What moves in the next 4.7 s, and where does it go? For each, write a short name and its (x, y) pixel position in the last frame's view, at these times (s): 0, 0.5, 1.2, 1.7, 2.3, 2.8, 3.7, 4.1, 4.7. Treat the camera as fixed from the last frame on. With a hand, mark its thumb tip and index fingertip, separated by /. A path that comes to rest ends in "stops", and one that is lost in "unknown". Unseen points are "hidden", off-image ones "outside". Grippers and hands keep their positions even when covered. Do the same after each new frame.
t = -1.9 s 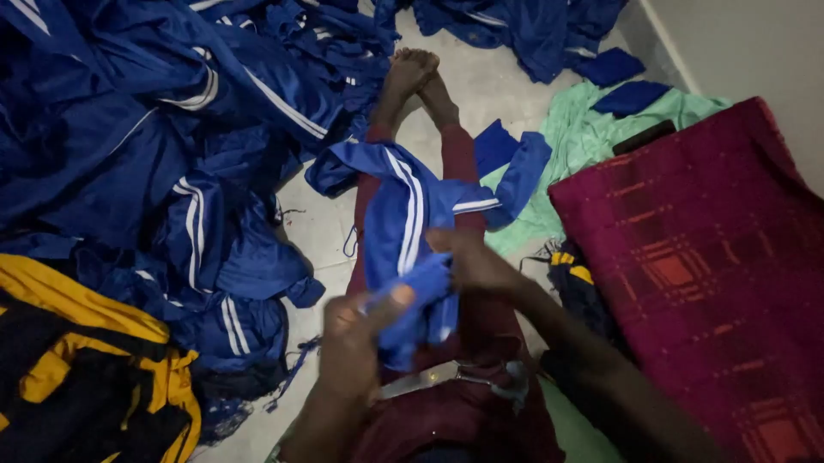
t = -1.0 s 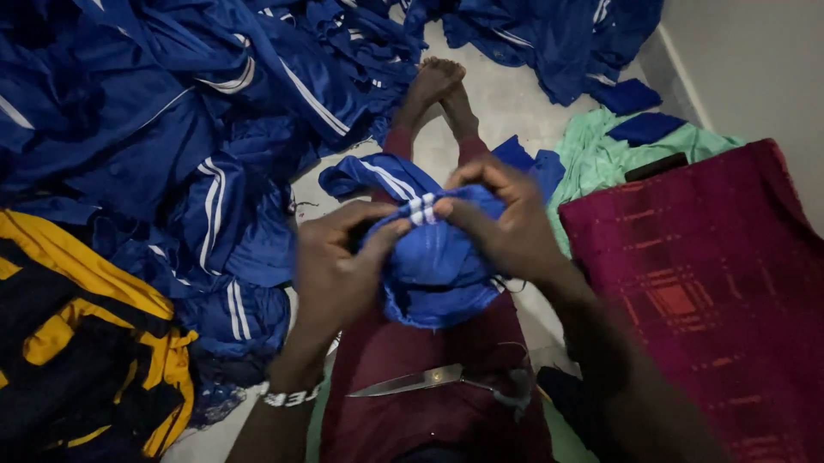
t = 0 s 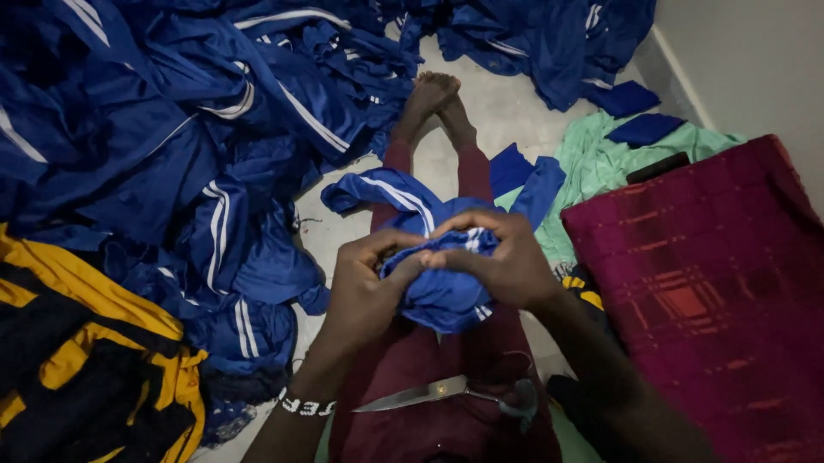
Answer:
blue track pants with white stripes: (435, 251) (436, 251) (440, 256) (427, 244) (431, 246) (430, 232) (442, 234) (448, 249) (433, 237)
left hand: (432, 259)/(430, 248) (431, 293)/(427, 282) (422, 282)/(415, 279) (431, 290)/(439, 278) (441, 279)/(434, 268) (460, 275)/(435, 237) (471, 283)/(443, 217) (408, 296)/(425, 288) (448, 280)/(446, 278)
right hand: (430, 261)/(434, 235) (444, 264)/(443, 252) (431, 260)/(437, 254) (422, 267)/(429, 267) (439, 251)/(449, 252) (448, 262)/(447, 252) (508, 215)/(472, 223) (482, 231)/(459, 249) (425, 246)/(426, 270)

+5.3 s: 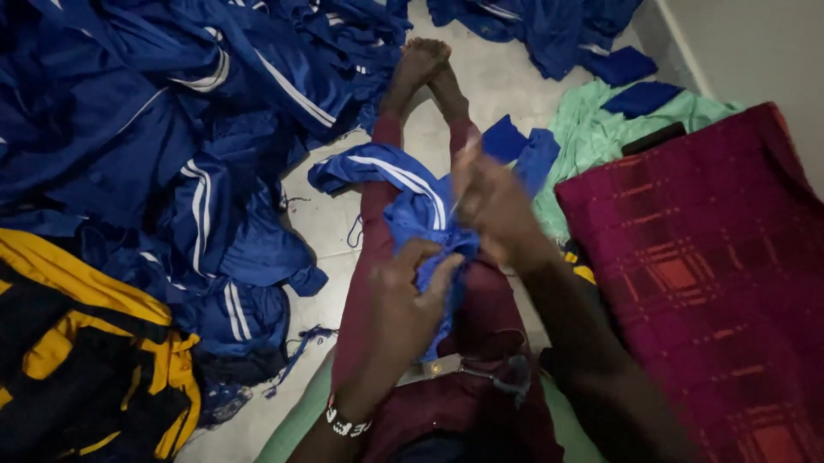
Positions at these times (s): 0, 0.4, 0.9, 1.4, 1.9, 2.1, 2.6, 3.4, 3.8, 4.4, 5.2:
blue track pants with white stripes: (422, 225) (426, 218) (431, 245) (445, 256) (452, 246) (462, 248) (451, 257) (459, 248) (460, 251) (426, 230) (424, 230)
long metal threading needle: (456, 206) (462, 203) (476, 197) (486, 198) (513, 190) (528, 179) (491, 144) (515, 150) (527, 153) (512, 163) (454, 225)
left hand: (463, 260)/(444, 259) (467, 275)/(459, 273) (449, 238)/(456, 211) (467, 249)/(472, 242) (462, 205)/(467, 187) (460, 192)/(464, 183) (465, 208)/(456, 186) (464, 184)/(477, 170) (467, 195)/(479, 175) (436, 272)/(435, 260) (422, 250)/(422, 229)
right hand: (480, 150)/(479, 174) (469, 167)/(466, 154) (512, 114)/(481, 165) (520, 111)/(493, 167) (552, 97)/(522, 150) (572, 91)/(545, 141) (551, 93)/(511, 117) (574, 95)/(551, 117) (590, 71)/(549, 115) (549, 76)/(522, 102) (435, 238)/(442, 244)

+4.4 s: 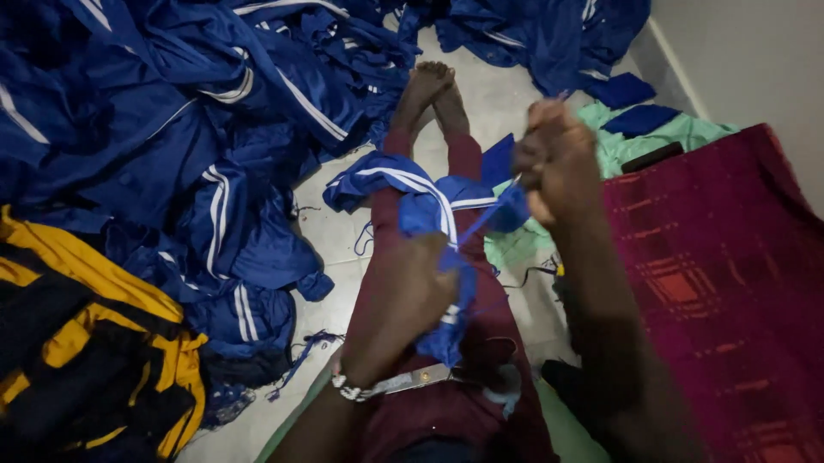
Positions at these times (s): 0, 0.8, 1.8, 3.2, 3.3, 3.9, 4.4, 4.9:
blue track pants with white stripes: (435, 238) (433, 237) (426, 233) (418, 239) (419, 245) (425, 261) (442, 282) (428, 294)
long metal threading needle: (520, 177) (463, 233) (464, 226) (454, 238) (448, 248) hidden hidden hidden
left hand: (443, 279)/(443, 267) (431, 256)/(432, 235) (431, 252)/(424, 235) (433, 294)/(430, 268) (442, 302)/(425, 291) (386, 346)/(390, 310) (321, 390)/(354, 371) (435, 240)/(428, 219)
right hand: (558, 97)/(531, 120) (444, 245)/(450, 251) (434, 217)/(466, 238) (422, 248)/(406, 241) (439, 235)/(421, 224) (465, 197)/(456, 189) (558, 164)/(552, 161) (451, 227)/(427, 183)

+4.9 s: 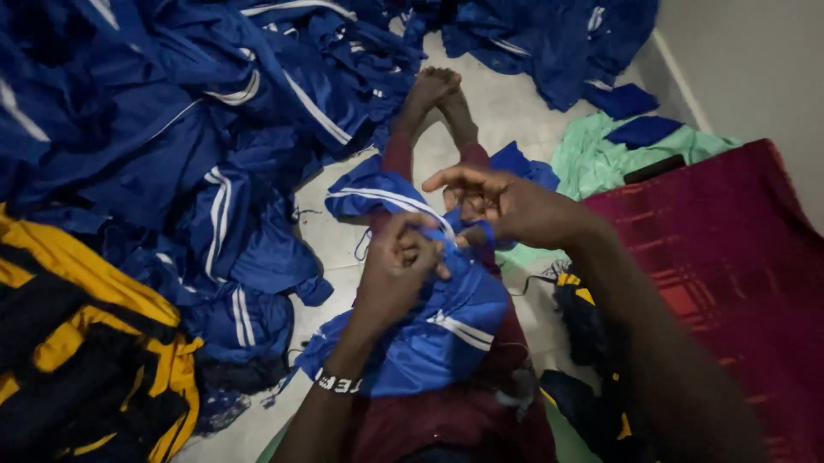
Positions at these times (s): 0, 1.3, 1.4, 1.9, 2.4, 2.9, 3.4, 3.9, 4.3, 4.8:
blue track pants with white stripes: (431, 302) (432, 303) (431, 303) (429, 296) (426, 294) (423, 265) (411, 248) (415, 250) (439, 252) (386, 231)
long metal threading needle: hidden (442, 223) (441, 225) (562, 236) hidden hidden hidden hidden hidden hidden
left hand: (439, 247)/(432, 226) (442, 233)/(456, 237) (445, 234)/(452, 236) (395, 219)/(400, 216) (421, 255)/(437, 247) (412, 201)/(393, 169) (377, 153)/(360, 152) (253, 113)/(233, 138) (433, 306)/(409, 247) (294, 139)/(293, 151)
right hand: (456, 235)/(432, 190) (475, 201)/(462, 173) (476, 201)/(467, 174) (596, 179)/(591, 127) (427, 273)/(446, 288) (426, 195)/(430, 165) (433, 179)/(458, 67) (484, 357)/(482, 336) (498, 236)/(506, 226) (453, 273)/(447, 247)

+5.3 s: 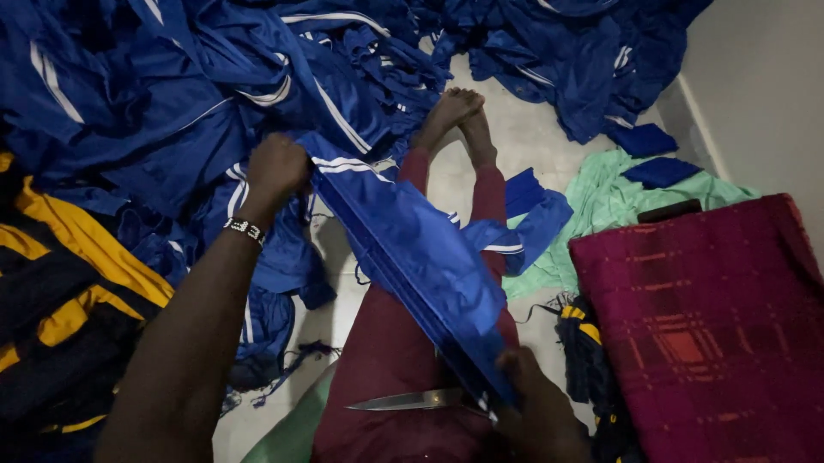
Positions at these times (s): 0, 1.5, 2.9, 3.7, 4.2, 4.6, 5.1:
blue track pants with white stripes: (418, 257) (366, 257) (450, 246) (438, 260) (443, 251) (441, 254) (444, 258)
large metal scissors: (440, 399) (440, 399) (440, 399) (440, 399) (457, 393) (458, 395) (467, 393)
left hand: (303, 161)/(298, 178) (100, 95)/(103, 114) (431, 255)/(425, 254) (422, 239)/(415, 267) (420, 243)/(435, 267) (409, 254)/(421, 279) (369, 277)/(372, 317)
right hand: (495, 412)/(498, 370) (527, 398)/(517, 333) (517, 185)/(508, 196) (490, 216)/(469, 230) (460, 371)/(457, 339) (502, 423)/(489, 393) (510, 421)/(487, 396)

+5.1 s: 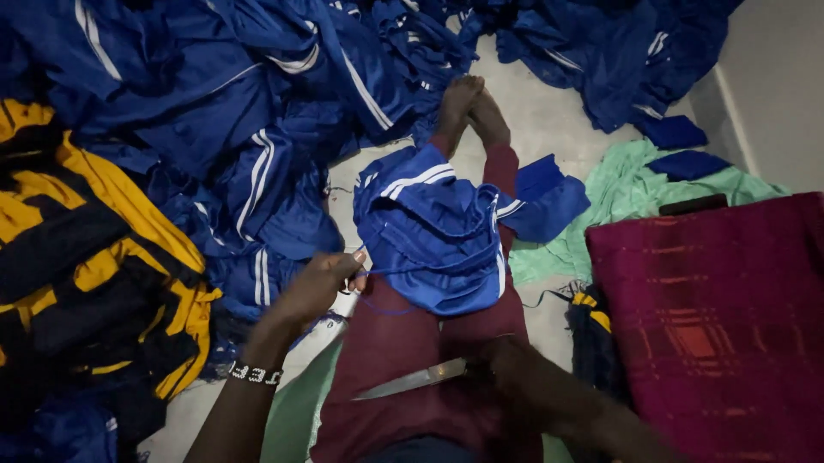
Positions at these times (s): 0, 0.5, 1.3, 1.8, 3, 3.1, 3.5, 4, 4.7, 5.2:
blue track pants with white stripes: (435, 238) (429, 232) (416, 229) (418, 229) (447, 248) (441, 248) (451, 248) (450, 255) (456, 267) (453, 257)
long metal threading needle: hidden hidden hidden hidden hidden (479, 149) hidden hidden (515, 213) (510, 212)
left hand: (360, 252)/(360, 292) (381, 287)/(357, 319) (387, 296)/(375, 325) (399, 279)/(401, 281) (417, 273)/(438, 211) (419, 266)/(430, 210) (422, 283)/(432, 197) (417, 286)/(439, 227) (460, 249)/(457, 236) (429, 236)/(439, 256)
right hand: (490, 402)/(469, 376) (490, 374)/(475, 358) (446, 256)/(445, 239) (433, 193)/(445, 178) (459, 199)/(447, 169) (453, 211)/(479, 186) (532, 178)/(550, 166) (519, 220)/(536, 204) (501, 242)/(509, 232) (513, 237)/(527, 237)

